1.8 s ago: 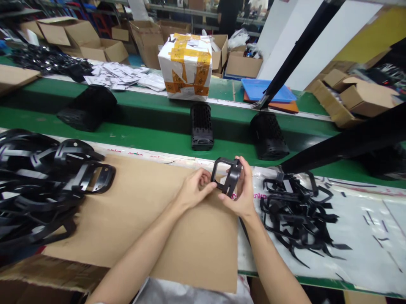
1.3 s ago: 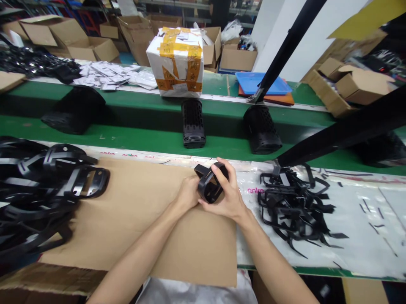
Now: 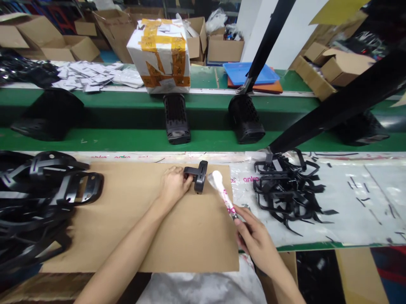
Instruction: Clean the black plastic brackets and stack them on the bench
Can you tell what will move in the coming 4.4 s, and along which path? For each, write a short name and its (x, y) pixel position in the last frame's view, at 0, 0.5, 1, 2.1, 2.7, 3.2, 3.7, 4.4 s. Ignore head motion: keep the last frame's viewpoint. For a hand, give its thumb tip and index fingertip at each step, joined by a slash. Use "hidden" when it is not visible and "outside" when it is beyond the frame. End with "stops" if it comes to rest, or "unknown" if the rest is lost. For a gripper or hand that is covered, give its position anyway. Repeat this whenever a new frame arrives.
black plastic bracket with handle: (199, 177) (203, 176) (203, 177) (204, 176) (200, 174) (203, 182) (208, 193) (214, 194)
hammer wrapped in white and pink tape: (225, 197) (217, 202) (219, 201) (214, 201) (228, 195) (243, 188) (224, 191) (227, 177)
right hand: (236, 218)/(228, 203) (224, 219)/(219, 202) (226, 222)/(222, 203) (220, 221)/(217, 203) unknown

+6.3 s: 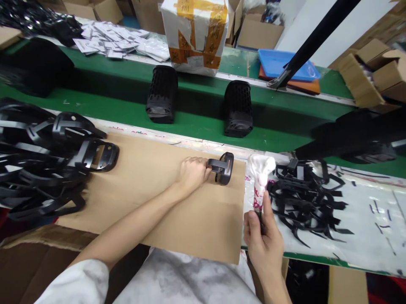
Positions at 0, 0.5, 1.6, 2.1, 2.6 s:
black plastic bracket with handle: (223, 168) (224, 168) (206, 167) (208, 179) (210, 195)
hammer wrapped in white and pink tape: hidden (250, 193) (238, 194) (241, 200) (244, 204)
left hand: (207, 167)/(205, 167) (207, 166)/(205, 167) (218, 161)/(219, 163) unknown

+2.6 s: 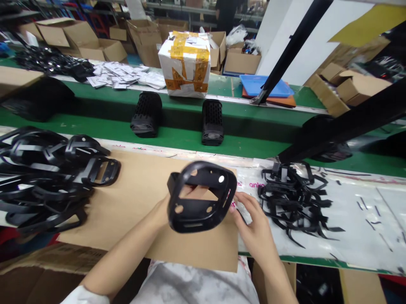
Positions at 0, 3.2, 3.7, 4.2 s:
hammer wrapped in white and pink tape: (235, 206) (210, 198) (210, 198) hidden
large open cardboard box: (41, 274) (41, 274) outside outside
left hand: (212, 185)/(209, 189) (28, 283)/(45, 284) (125, 272)/(134, 268) (143, 278)/(145, 273)

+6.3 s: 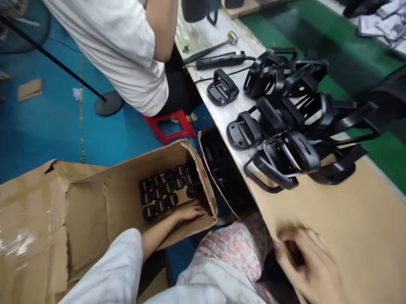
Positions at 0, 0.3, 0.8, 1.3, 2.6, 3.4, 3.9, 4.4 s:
large open cardboard box: (145, 203) (147, 207) (146, 213) (135, 234) (161, 217) (148, 217) (156, 251) (158, 272)
left hand: (207, 211)/(207, 212) (199, 235)/(202, 227) (188, 220)/(198, 224) (212, 221)/(210, 241) (16, 289)/(16, 291) outside outside (179, 215)/(171, 197)
right hand: (278, 243)/(283, 245) (214, 234)/(219, 216) (215, 233)/(209, 222) (213, 265)/(212, 236) (258, 252)/(251, 222) outside/(205, 301) outside outside

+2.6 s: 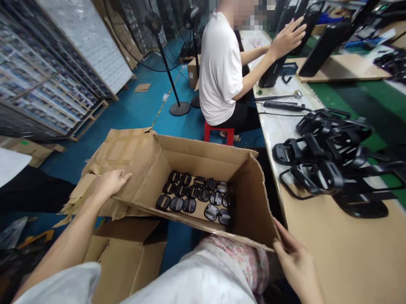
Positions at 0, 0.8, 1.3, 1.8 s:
large open cardboard box: (193, 190) (187, 184) (185, 206) (185, 217)
left hand: (130, 173)/(124, 176) (104, 173)/(96, 190) (126, 163)/(98, 161) (207, 196)/(204, 182)
right hand: (271, 235)/(271, 219) (224, 257)/(221, 239) (239, 302)/(214, 272) outside/(221, 298)

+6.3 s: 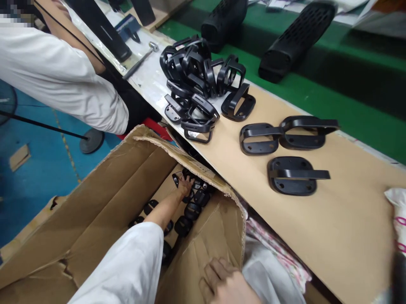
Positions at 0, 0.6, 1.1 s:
large open cardboard box: (149, 224) (143, 227) (138, 228)
right hand: (203, 281)/(201, 282) (199, 294)/(201, 278) (199, 296)/(201, 280)

